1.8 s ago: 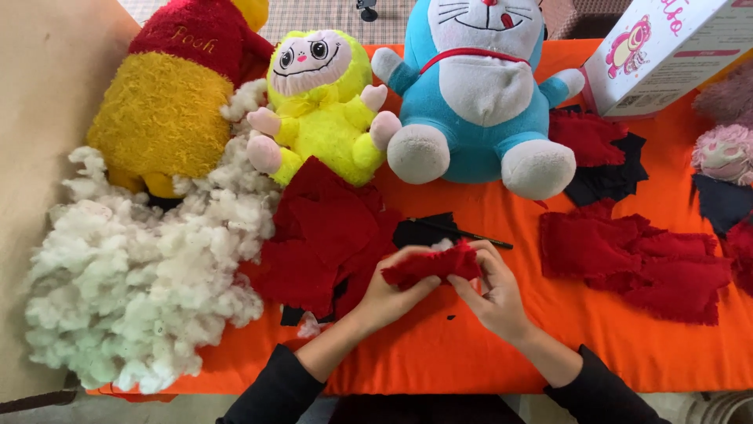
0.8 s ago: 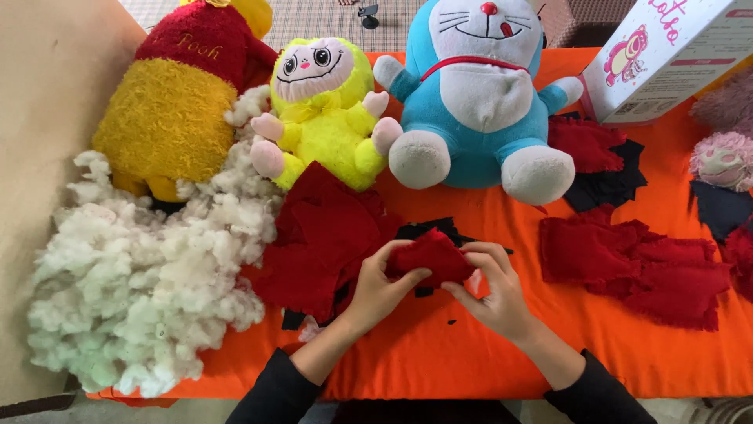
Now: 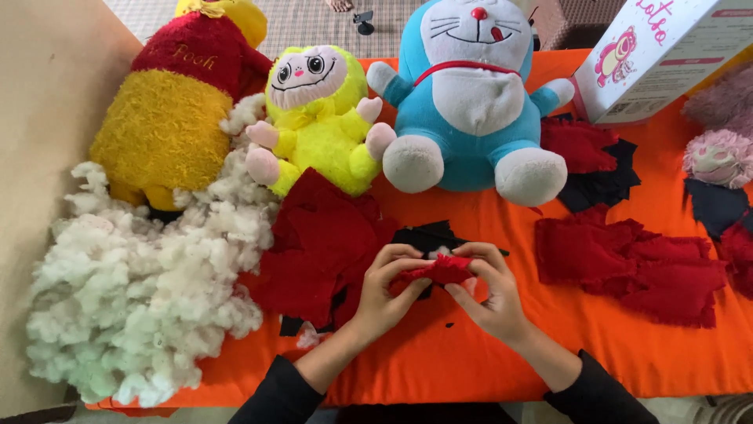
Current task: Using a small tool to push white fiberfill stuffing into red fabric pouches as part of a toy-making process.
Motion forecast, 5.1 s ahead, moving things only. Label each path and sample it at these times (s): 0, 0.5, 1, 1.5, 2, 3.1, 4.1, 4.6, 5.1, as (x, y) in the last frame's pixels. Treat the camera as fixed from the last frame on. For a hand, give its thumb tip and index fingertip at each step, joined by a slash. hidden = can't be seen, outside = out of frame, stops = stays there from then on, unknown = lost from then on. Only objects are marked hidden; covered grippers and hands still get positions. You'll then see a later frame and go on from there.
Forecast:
small red fabric pouch: (438, 271) (439, 278) (417, 256) (421, 256) (421, 252) (433, 270) (360, 224) (384, 236) (384, 228)
thin dark pencil: (461, 243) (461, 243) (461, 243) (461, 243) (461, 243) (461, 243) (450, 249) (455, 252) (446, 248)
left hand: (427, 277)/(428, 261) (434, 285)/(435, 268) (405, 248)/(401, 235) (415, 260)/(408, 245) (418, 262)/(410, 242) (431, 285)/(425, 275) (340, 223)/(339, 213) (369, 234)/(362, 223) (379, 226)/(376, 222)
right hand: (448, 283)/(454, 275) (439, 292)/(433, 285) (440, 286)/(435, 266) (449, 277)/(450, 252) (447, 275)/(456, 237) (443, 278)/(448, 272) (472, 253)/(471, 248) (464, 257)/(464, 250) (462, 258)/(453, 252)

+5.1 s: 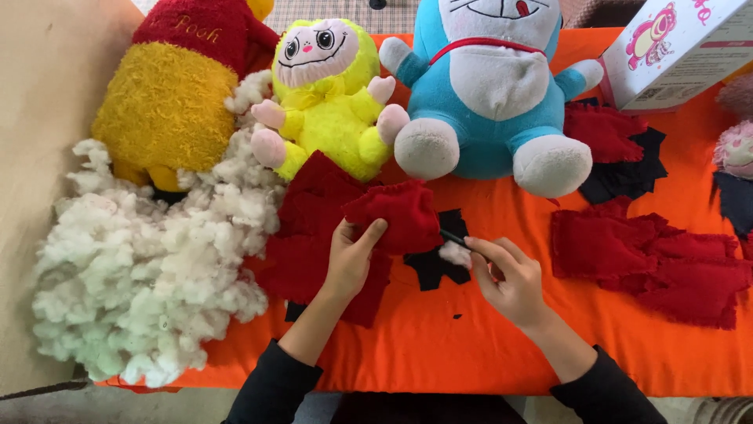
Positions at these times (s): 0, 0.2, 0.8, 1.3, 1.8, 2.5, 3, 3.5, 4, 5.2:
small red fabric pouch: (394, 217) (404, 228) (406, 229) (405, 229) (394, 228) (397, 230) (398, 230) (401, 233) (395, 232) (414, 263)
thin dark pencil: (459, 240) (454, 244) (455, 245) (456, 247) (449, 250) (448, 254) (450, 252) (454, 254) (448, 246) (463, 273)
left hand: (390, 216)/(386, 211) (400, 228)/(391, 222) (399, 225)/(398, 224) (393, 227)/(396, 226) (375, 220)/(383, 231) (382, 218)/(380, 220) (386, 223)/(383, 217) (394, 228)/(386, 216) (393, 223)/(397, 229) (422, 250)/(421, 252)
right hand: (474, 251)/(466, 244) (467, 254)/(454, 246) (467, 252)/(455, 245) (472, 253)/(459, 249) (470, 260)/(457, 258) (468, 265)/(459, 268) (469, 263)/(458, 257) (473, 265)/(463, 257) (474, 259)/(462, 255) (469, 271)/(471, 269)

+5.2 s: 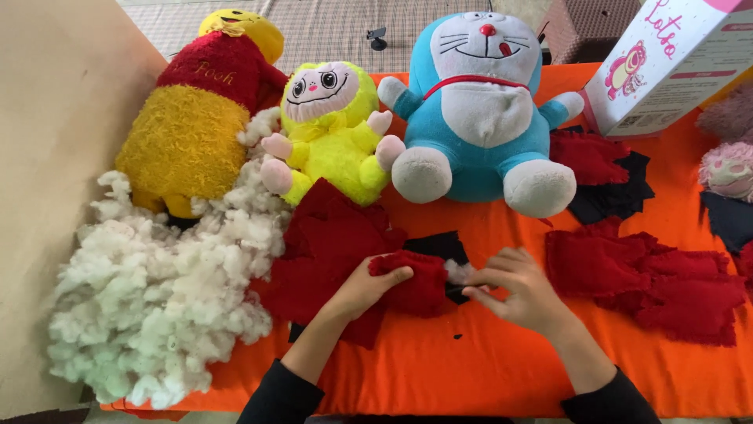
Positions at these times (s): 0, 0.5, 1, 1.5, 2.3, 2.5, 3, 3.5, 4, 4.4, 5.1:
small red fabric pouch: (413, 280) (418, 247) (412, 248) (411, 253) (411, 247) (402, 245) (409, 249) (416, 254) (422, 261) (425, 263) (416, 252)
thin dark pencil: (461, 290) (472, 270) (455, 273) (454, 279) (459, 272) stops
left hand: (420, 267)/(420, 270) (408, 252)/(410, 240) (403, 245)/(399, 254) (397, 249)/(400, 249) (404, 228)/(400, 256) (392, 237)/(381, 258) (395, 248)/(393, 269) (392, 241)/(404, 254) (383, 249)/(412, 252) (396, 256)/(385, 286) (388, 250)/(399, 247)
right hand: (467, 288)/(468, 286) (464, 269)/(461, 269) (465, 274)/(463, 276) (468, 278)/(466, 280) (465, 277)/(461, 274) (469, 278)/(467, 275) (466, 274)/(461, 273) (465, 277)/(459, 274) (458, 287)/(455, 282) (459, 286)/(456, 282) (461, 283)/(459, 271)

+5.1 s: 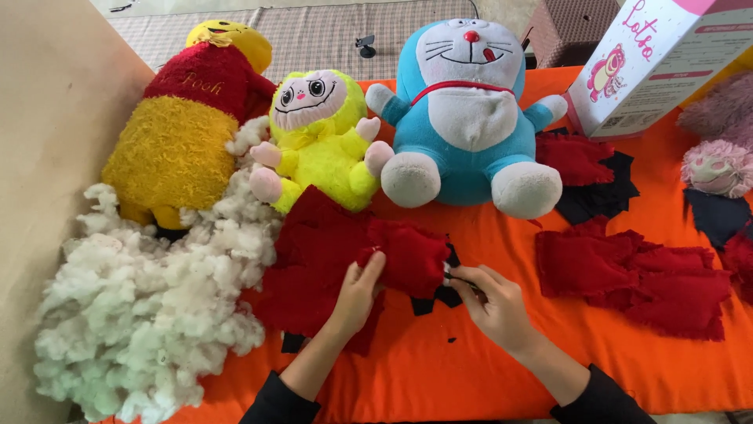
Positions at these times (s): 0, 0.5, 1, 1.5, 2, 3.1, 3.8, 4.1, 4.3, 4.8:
small red fabric pouch: (408, 256) (392, 249) (389, 242) (382, 249) (393, 256) (395, 253) (407, 273) (392, 261) (405, 270) (405, 268)
left hand: (380, 255)/(391, 251) (373, 242)/(381, 243) (370, 241)/(377, 243) (367, 239)/(371, 250) (381, 249)/(380, 257) (386, 245)/(384, 253) (402, 267)/(400, 275) (384, 255)/(375, 265) (403, 262)/(391, 276) (403, 263)/(396, 264)
right hand: (453, 285)/(450, 274) (460, 275)/(454, 269) (461, 271)/(451, 264) (456, 274)/(446, 266) (460, 271)/(450, 264) stops

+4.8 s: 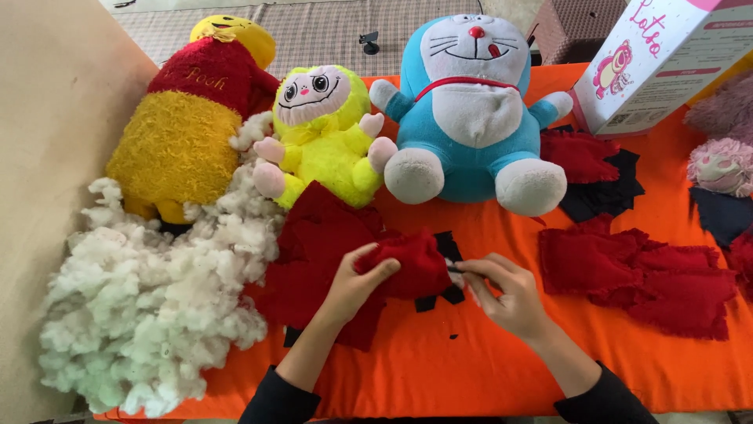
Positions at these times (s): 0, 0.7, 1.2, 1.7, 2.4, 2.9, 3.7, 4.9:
small red fabric pouch: (407, 264) (380, 235) (400, 250) stops
thin dark pencil: (454, 269) (470, 239) (457, 255) (451, 259) (455, 260) (448, 263) (448, 258) (453, 259)
left hand: (406, 259)/(398, 261) (361, 233)/(359, 241) (388, 242)/(386, 254) (389, 239)/(391, 253) (384, 239)/(388, 249) (386, 240)/(394, 246) (389, 242)/(391, 239) (389, 243)/(385, 254)
right hand: (466, 269)/(454, 266) (492, 247)/(483, 242) (472, 260)/(462, 256) (468, 269)/(458, 263) (472, 264)/(461, 259) (464, 267)/(454, 264) (464, 266)/(453, 260) (468, 263)/(459, 262)

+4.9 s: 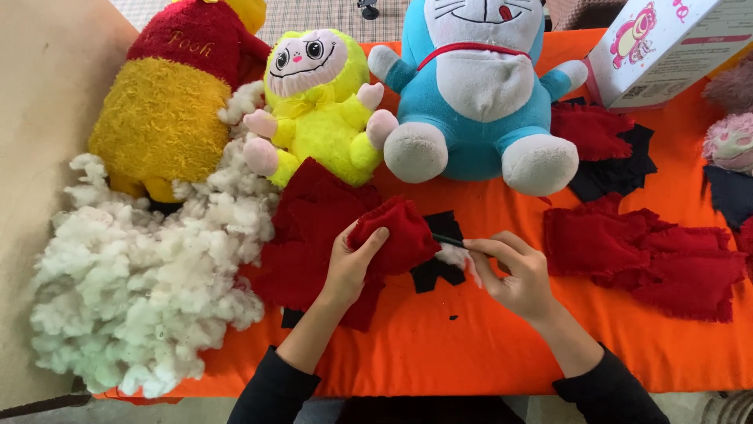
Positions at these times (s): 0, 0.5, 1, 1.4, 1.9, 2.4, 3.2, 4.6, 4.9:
small red fabric pouch: (395, 236) (400, 240) (403, 242) (406, 246) (409, 245) (413, 253) (408, 240) (396, 228) (399, 230)
left hand: (390, 225)/(385, 237) (399, 233)/(397, 239) (398, 229)/(394, 242) (403, 232)/(398, 245) (403, 231)/(401, 244) (404, 238)/(408, 223) (385, 231)/(388, 222) (386, 227)/(392, 228) (390, 228)/(396, 229)

